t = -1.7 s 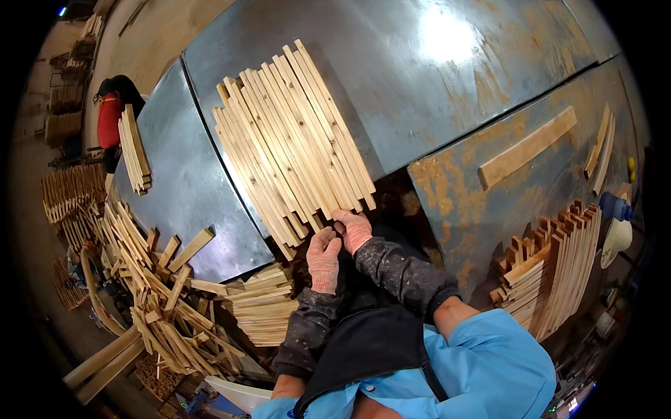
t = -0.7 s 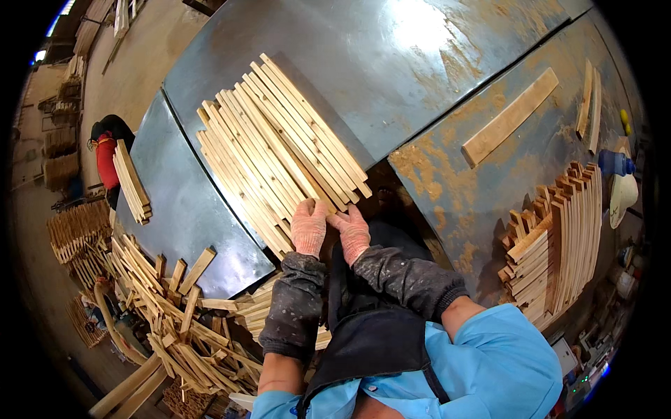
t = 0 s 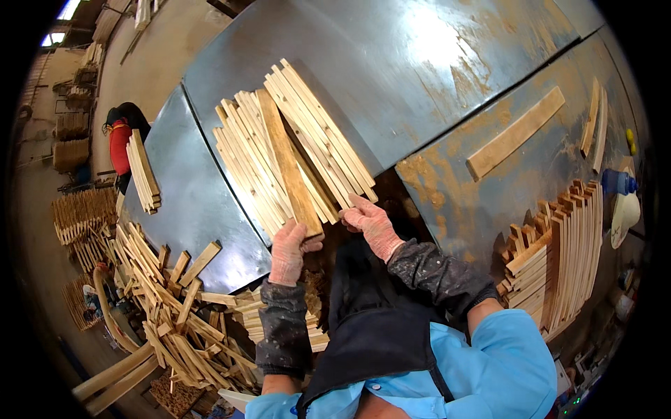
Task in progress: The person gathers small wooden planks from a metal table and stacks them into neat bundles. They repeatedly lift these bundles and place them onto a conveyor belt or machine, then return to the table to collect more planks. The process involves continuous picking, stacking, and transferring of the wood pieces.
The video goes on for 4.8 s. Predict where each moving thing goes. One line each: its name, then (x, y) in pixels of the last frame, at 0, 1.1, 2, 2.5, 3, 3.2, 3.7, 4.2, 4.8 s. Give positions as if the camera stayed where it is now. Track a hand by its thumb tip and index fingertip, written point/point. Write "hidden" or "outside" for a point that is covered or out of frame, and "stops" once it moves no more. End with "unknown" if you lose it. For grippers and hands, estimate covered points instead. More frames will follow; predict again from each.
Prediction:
bundle of pale wooden planks: (294, 152) (294, 152) (294, 152) (294, 152) (219, 149) (213, 152) (230, 174) (200, 235) (326, 395)
single brownish wooden plank: (288, 166) (488, 188) hidden hidden hidden hidden hidden hidden hidden
left hand: (302, 223)/(311, 217) (344, 227)/(345, 213) (366, 242)/(362, 225) (243, 206)/(233, 205) (248, 187)/(233, 186) (238, 185)/(237, 181) (242, 196)/(237, 187) (225, 260)/(203, 260) (340, 398)/(329, 392)
right hand: (348, 213)/(350, 198) (488, 264)/(501, 248) (547, 303)/(564, 300) (444, 196)/(457, 172) (303, 129)/(313, 106) (290, 122)/(305, 105) (279, 132)/(289, 120) (218, 154)/(211, 141) (294, 363)/(276, 352)

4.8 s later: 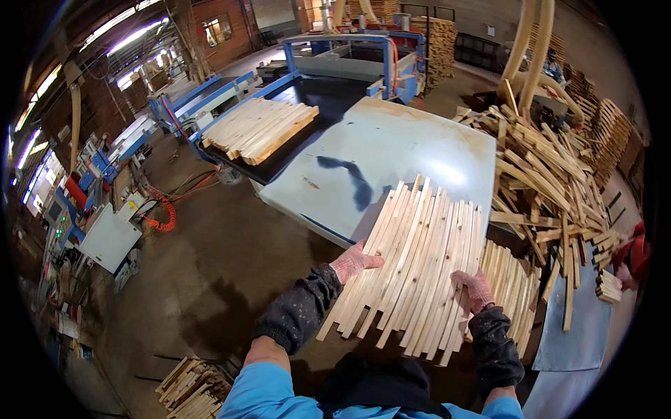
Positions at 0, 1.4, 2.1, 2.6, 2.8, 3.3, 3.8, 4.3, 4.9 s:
bundle of pale wooden planks: (413, 267) (315, 164) (298, 154) (301, 155) (304, 159) (333, 92) stops
small bundle of wooden planks: hidden hidden (329, 160) (337, 157) (337, 157) (339, 149) (339, 149) (337, 150) (333, 149)
left hand: (384, 262)/(381, 247) (296, 171)/(303, 159) (297, 170)/(303, 157) (299, 170)/(305, 156) (298, 169)/(306, 155) (223, 126)/(216, 116) (207, 127)/(205, 117) (222, 167)/(233, 174) (264, 165)/(279, 159)
right hand: (458, 274)/(464, 261) (341, 164)/(364, 166) (327, 151)/(342, 141) (311, 155)/(323, 152) (315, 152)/(326, 150) (332, 166)/(345, 150) (332, 164)/(341, 155) (327, 160)/(344, 151) (342, 164)/(361, 175)

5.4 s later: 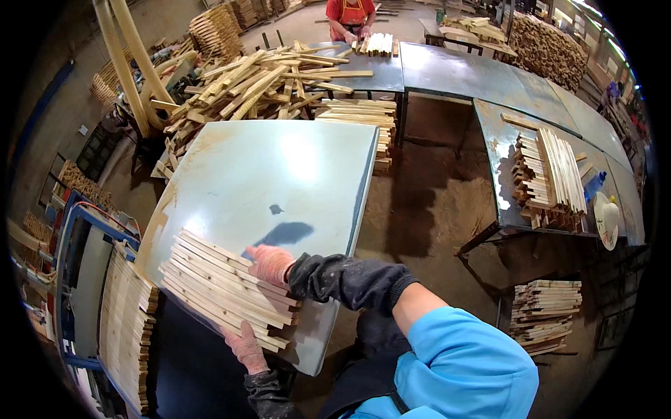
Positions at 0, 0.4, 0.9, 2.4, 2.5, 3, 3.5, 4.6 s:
small bundle of wooden planks: (229, 289) (232, 264) (235, 260) hidden hidden hidden hidden hidden
bundle of pale wooden planks: (375, 45) (375, 45) (375, 45) (375, 45) (375, 45) (375, 45) (375, 45) (420, 61)
left hand: (245, 323)/(222, 320) (255, 300)/(228, 296) (252, 294)/(228, 295) (430, 161)/(425, 165) (429, 145)/(424, 150) (440, 102)/(436, 107) (425, 81)/(422, 85) (411, 58)/(398, 57)
right hand: (252, 268)/(253, 255) (260, 252)/(266, 244) (305, 257)/(309, 232) (459, 204)/(458, 208) (463, 192)/(463, 196) (462, 126)/(466, 131) (452, 80)/(458, 82) (439, 62)/(445, 63)

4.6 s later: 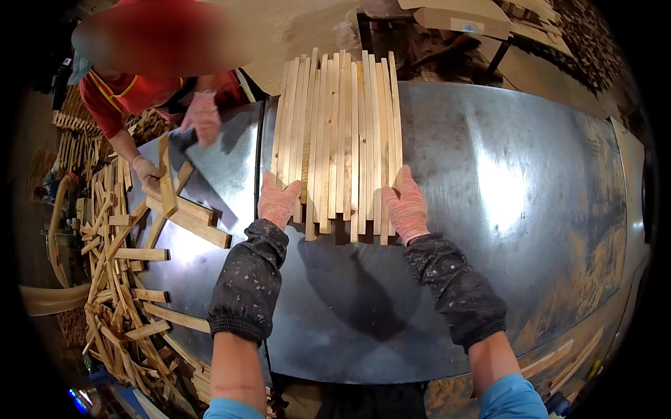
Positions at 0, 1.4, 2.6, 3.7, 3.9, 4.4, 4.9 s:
bundle of pale wooden planks: (338, 141) (341, 199) (352, 206) stops
single pale wooden plank: hidden hidden (293, 143) (245, 408) (242, 410) (245, 409) hidden
single tan wooden plank: hidden hidden hidden hidden hidden (238, 372) (225, 329)
left hand: (298, 184)/(267, 174) (347, 270)/(326, 237) (333, 199)/(312, 187) (272, 403)/(274, 408) (268, 403)/(271, 407) (252, 374)/(256, 372) (238, 322)/(229, 333)
right hand: (387, 188)/(408, 168) (350, 166)/(357, 146) (282, 80)/(270, 68) (330, 371)/(330, 350) (332, 371)/(332, 350) (337, 368)/(337, 349) (369, 360)/(374, 343)

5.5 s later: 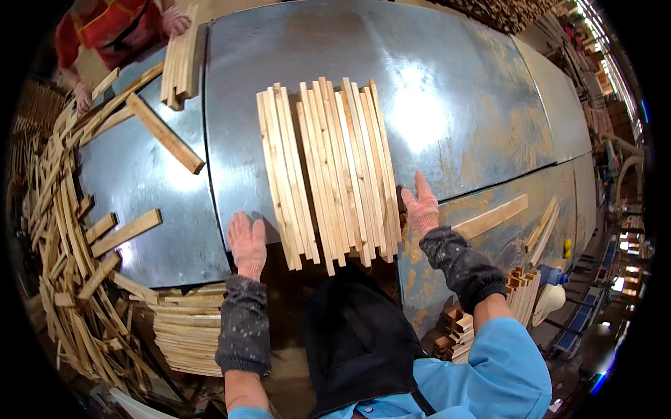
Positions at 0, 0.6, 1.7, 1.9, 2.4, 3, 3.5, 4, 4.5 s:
bundle of pale wooden planks: (329, 173) (327, 172) outside outside outside outside outside outside outside
left hand: (257, 225)/(239, 214) (299, 203)/(275, 187) outside outside outside outside outside outside outside
right hand: (405, 191)/(419, 173) (372, 185)/(386, 165) outside outside outside outside outside outside outside

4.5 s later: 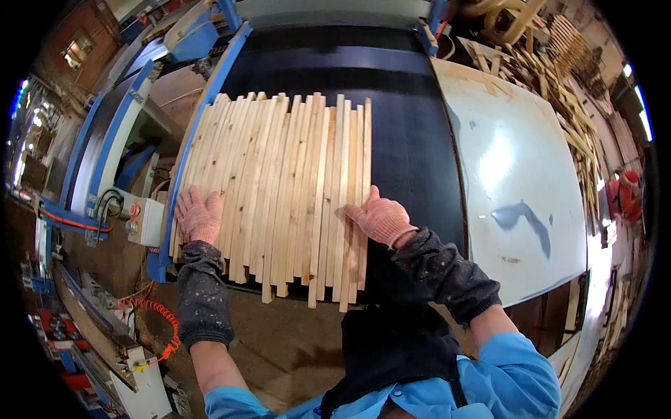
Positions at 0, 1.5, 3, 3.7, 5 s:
bundle of pale wooden planks: (317, 197) (434, 228) hidden hidden hidden
left hand: (215, 196)/(191, 187) (479, 254)/(481, 242) (569, 320)/(564, 318) (587, 302)/(583, 301) (600, 230)/(598, 218)
right hand: (353, 219)/(354, 205) (473, 337)/(464, 315) (553, 341)/(545, 340) (579, 316)/(571, 317) (601, 247)/(602, 251)

